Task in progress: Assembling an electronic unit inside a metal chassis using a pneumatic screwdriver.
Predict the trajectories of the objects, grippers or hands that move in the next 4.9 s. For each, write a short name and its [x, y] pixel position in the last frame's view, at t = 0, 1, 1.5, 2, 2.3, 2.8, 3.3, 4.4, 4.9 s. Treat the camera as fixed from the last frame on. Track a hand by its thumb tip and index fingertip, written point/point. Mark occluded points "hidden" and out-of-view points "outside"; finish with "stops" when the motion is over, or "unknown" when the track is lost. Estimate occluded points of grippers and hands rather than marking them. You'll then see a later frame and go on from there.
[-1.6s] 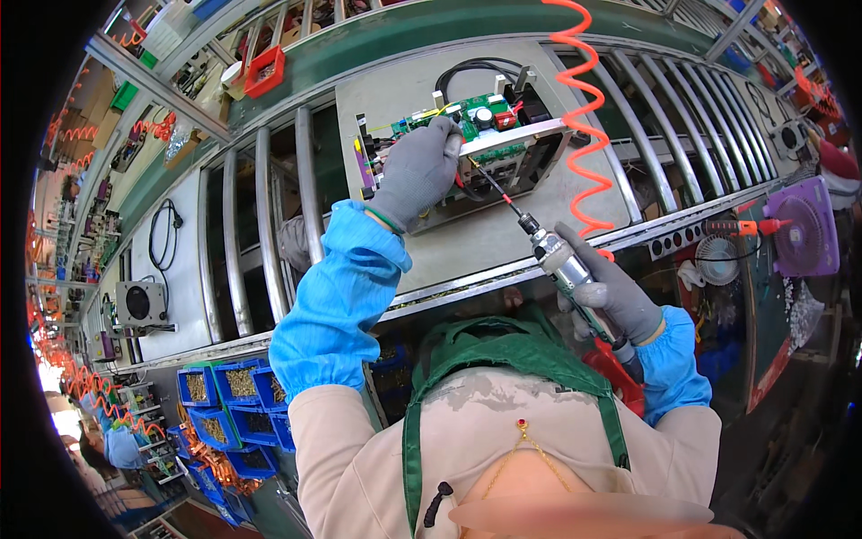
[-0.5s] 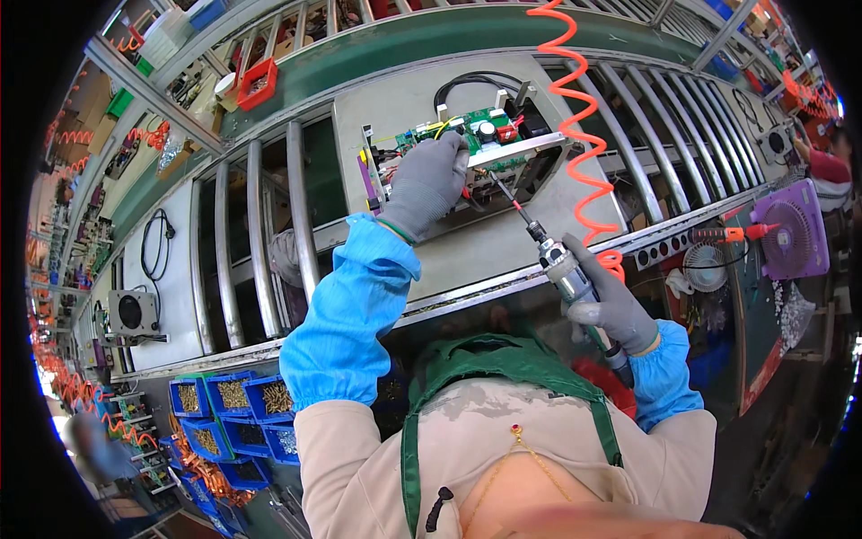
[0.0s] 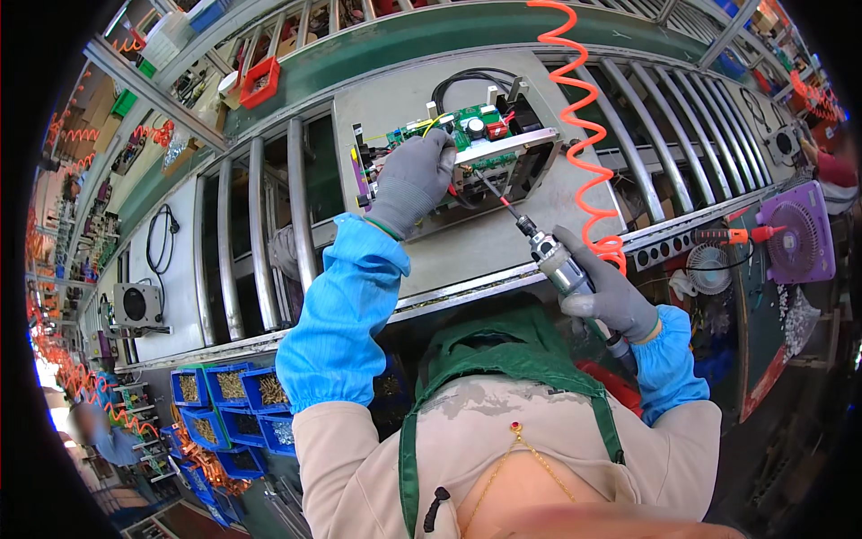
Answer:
silver pneumatic screwdriver: [560, 267] [545, 262] [519, 286] [512, 296] [508, 296] [496, 295] [490, 297] [485, 292] [481, 292]
left hand: [451, 150]/[442, 145] [457, 151]/[451, 147] [456, 150]/[450, 146] [455, 153]/[460, 149] [456, 154]/[462, 151] [444, 163]/[462, 152] [455, 176]/[461, 157] stops
right hand: [568, 312]/[555, 237] [555, 307]/[548, 229] [539, 298]/[528, 244] [519, 309]/[519, 249] [517, 314]/[515, 253] [514, 314]/[513, 255] [505, 315]/[511, 252] [493, 317]/[511, 250] [490, 316]/[509, 249]

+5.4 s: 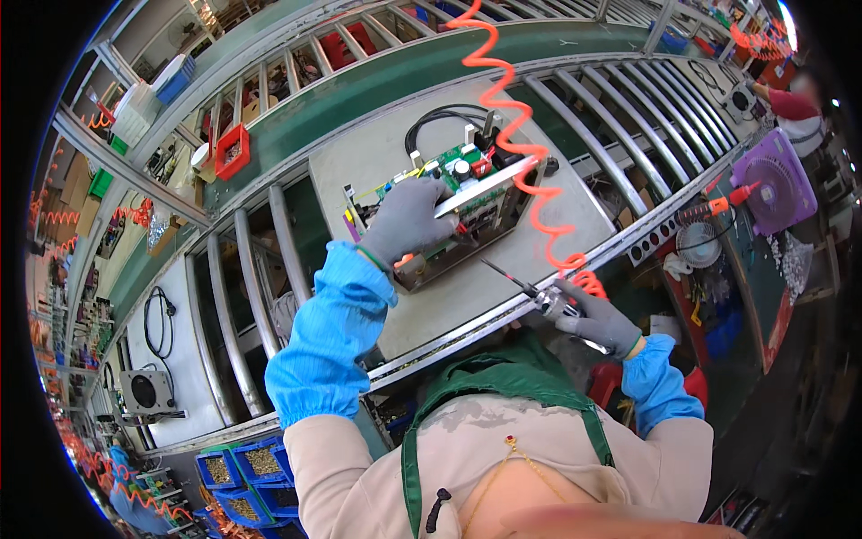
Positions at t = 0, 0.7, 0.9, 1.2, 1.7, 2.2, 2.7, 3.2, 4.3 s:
silver pneumatic screwdriver: [562, 309] [563, 203] [563, 203] [563, 203] [563, 203] [563, 203] [552, 206] [573, 245] [454, 372]
metal chassis with circuit board: [446, 203] [429, 211] [418, 215] [430, 210] [443, 204] [432, 235] [438, 222] [438, 212] [453, 229]
left hand: [451, 222]/[447, 201] [334, 229]/[341, 220] [357, 290]/[353, 284] [432, 291]/[415, 279] [378, 169]/[378, 164] [370, 285]/[362, 286] [398, 320]/[359, 316] [399, 278]/[388, 278] [322, 441]/[320, 436]
right hand: [556, 321]/[554, 279] [506, 211]/[506, 171] [468, 163]/[459, 131] [448, 140]/[437, 126] [494, 324]/[520, 265] [520, 269]/[516, 205] [554, 214]/[550, 189] [577, 230]/[554, 228] [461, 336]/[459, 366]

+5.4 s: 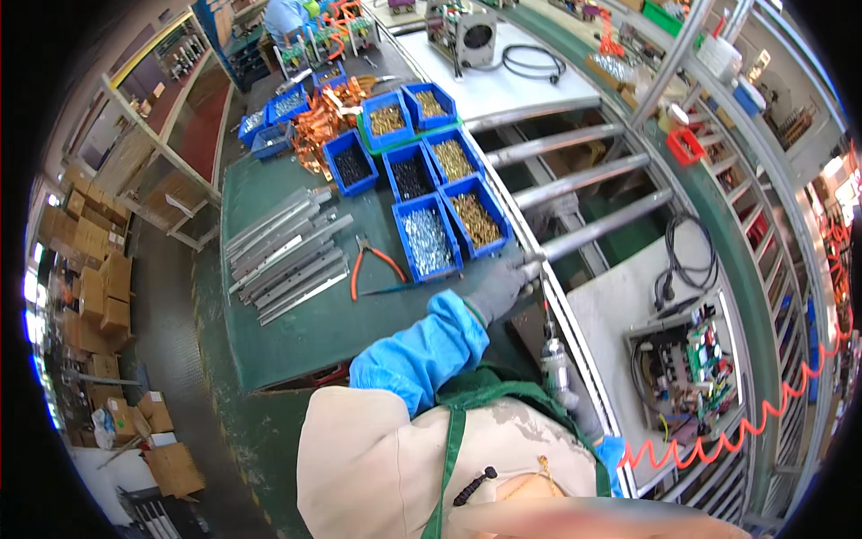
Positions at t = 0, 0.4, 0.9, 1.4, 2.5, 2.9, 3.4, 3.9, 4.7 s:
silver pneumatic screwdriver: [556, 371] [559, 378] [552, 377] [536, 352] [566, 363] [558, 368] [557, 365] [572, 381] outside
long metal rail with holes: hidden hidden hidden hidden hidden hidden [375, 191] [399, 165] [698, 396]
small bunch of gray metal rails: [294, 251] [294, 251] [294, 251] [298, 255] [303, 198] [375, 199] [383, 205] [402, 212] [458, 233]
small brass screw: hidden [547, 282] [542, 288] [506, 257] [561, 264] [558, 279] [556, 271] [574, 280] hidden
left hand: [535, 266]/[544, 261] [544, 265]/[554, 257] [541, 271]/[549, 271] [339, 246]/[328, 230] [343, 165]/[335, 145] [367, 225]/[363, 206] [380, 231]/[375, 213] [388, 160]/[395, 148] [670, 375]/[685, 373]
right hand: [563, 398]/[552, 356] [565, 406]/[552, 360] [565, 406]/[552, 361] [547, 378]/[531, 340] [575, 380]/[568, 349] [569, 390]/[563, 364] [566, 384]/[559, 357] [578, 402]/[573, 367] outside

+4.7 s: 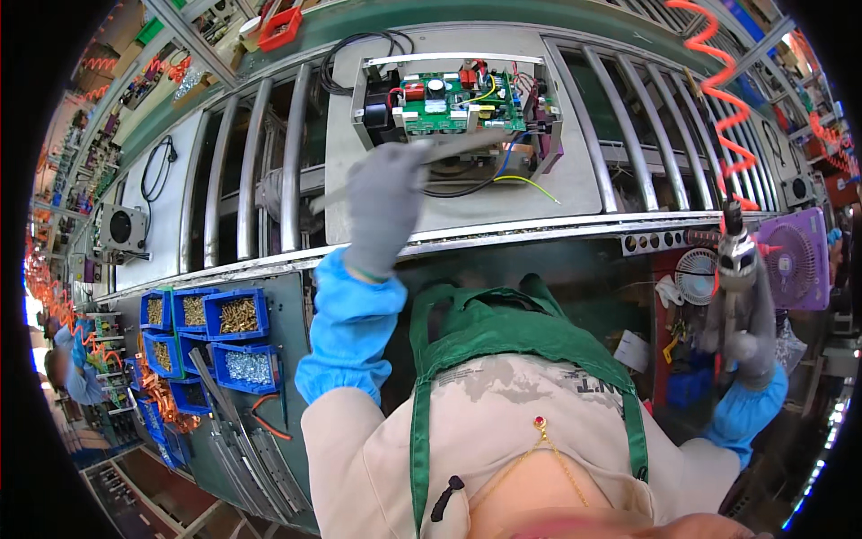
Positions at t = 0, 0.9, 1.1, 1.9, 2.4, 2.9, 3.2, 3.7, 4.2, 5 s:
silver pneumatic screwdriver: [735, 276] [565, 299] [555, 312] [524, 266] [516, 263] [509, 245] [515, 243] [566, 218] [567, 216] [557, 223]
metal chassis with circuit board: [455, 115] [455, 115] [455, 115] [455, 115] [455, 115] [455, 115] [458, 119] [477, 103] stops
long metal rail with holes: [411, 166] [450, 115] [456, 114] [458, 114] [458, 113] [461, 96] stops
small brass screw: hidden [526, 154] [518, 162] [484, 125] [481, 124] hidden hidden hidden hidden hidden
left hand: [417, 168]/[424, 147] [473, 123]/[485, 107] [471, 118]/[485, 105] [472, 122]/[494, 101] [471, 121]/[496, 98] [432, 112]/[440, 71] [385, 152]/[379, 136] [435, 151]/[395, 135] [304, 282]/[296, 275] [250, 363]/[241, 364]
right hand: [723, 342]/[732, 243] [562, 354]/[566, 275] [549, 363]/[557, 285] [529, 300]/[528, 246] [501, 293]/[527, 232] [519, 261]/[524, 225] [506, 263]/[532, 215] [568, 232]/[575, 183] [573, 231]/[570, 190] [564, 235]/[568, 193]

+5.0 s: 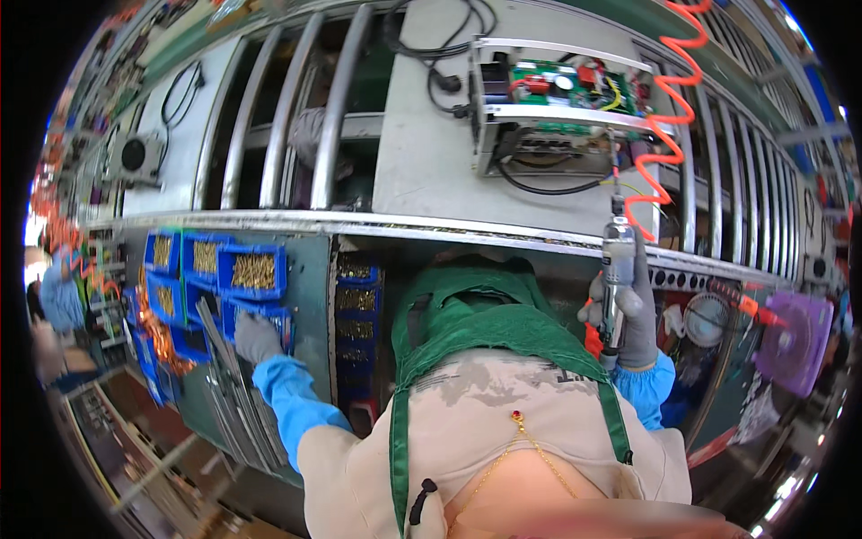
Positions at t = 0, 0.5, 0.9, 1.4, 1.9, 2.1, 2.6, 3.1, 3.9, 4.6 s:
long metal rail with holes: [576, 115] [576, 115] [590, 120] [588, 118] [585, 117] [591, 116] [586, 117] [581, 116] [600, 119] [593, 117]
left hand: [258, 316]/[248, 315] [407, 150]/[421, 133] [599, 101]/[607, 105] [584, 105]/[588, 101] [585, 108]/[587, 104] [588, 113]/[590, 104] [587, 113]/[587, 110] [588, 109]/[583, 109] [571, 129]/[584, 106] [583, 129]/[601, 105]
right hand: [627, 291]/[631, 233] [623, 290]/[626, 231] [618, 296]/[617, 233] [608, 304]/[615, 234] [603, 299]/[614, 233] [607, 296]/[615, 233] [622, 296]/[621, 234] [609, 300]/[620, 234] [628, 294]/[623, 233] [622, 296]/[623, 230]

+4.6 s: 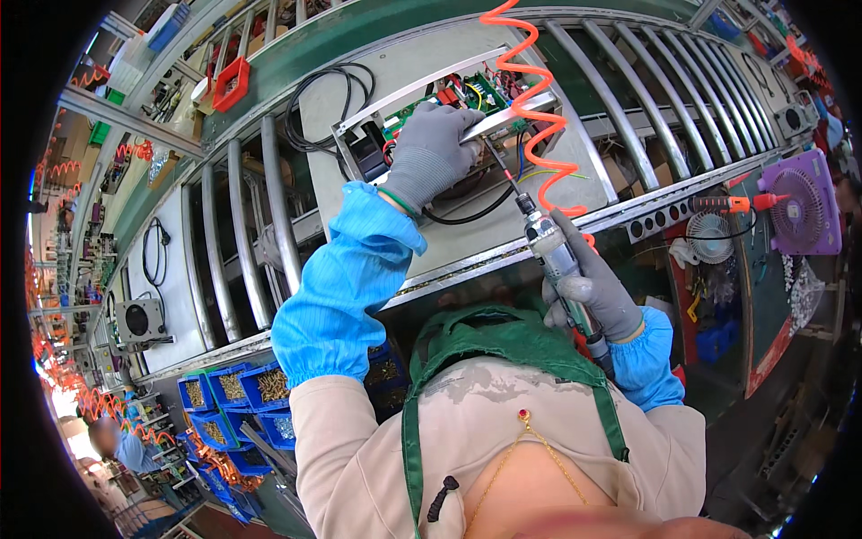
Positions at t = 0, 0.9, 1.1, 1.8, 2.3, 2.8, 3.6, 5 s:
silver pneumatic screwdriver: [555, 256] [556, 252] [554, 251] [551, 252] [560, 242] [556, 250] [531, 265] [521, 270]
long metal rail with holes: [471, 132] [465, 131] [461, 132] [446, 141] stops
left hand: [471, 146]/[477, 114] [466, 150]/[464, 118] [472, 152]/[472, 120] [401, 128]/[398, 102] [283, 402]/[278, 401] [291, 423]/[287, 423] [421, 138]/[437, 122] [449, 134]/[458, 110]
right hand: [562, 289]/[554, 217] [567, 285]/[556, 214] [569, 284]/[556, 214] [568, 274]/[556, 210] [577, 262]/[554, 226] [562, 269]/[551, 222] [538, 297]/[538, 231] [525, 307]/[531, 237]

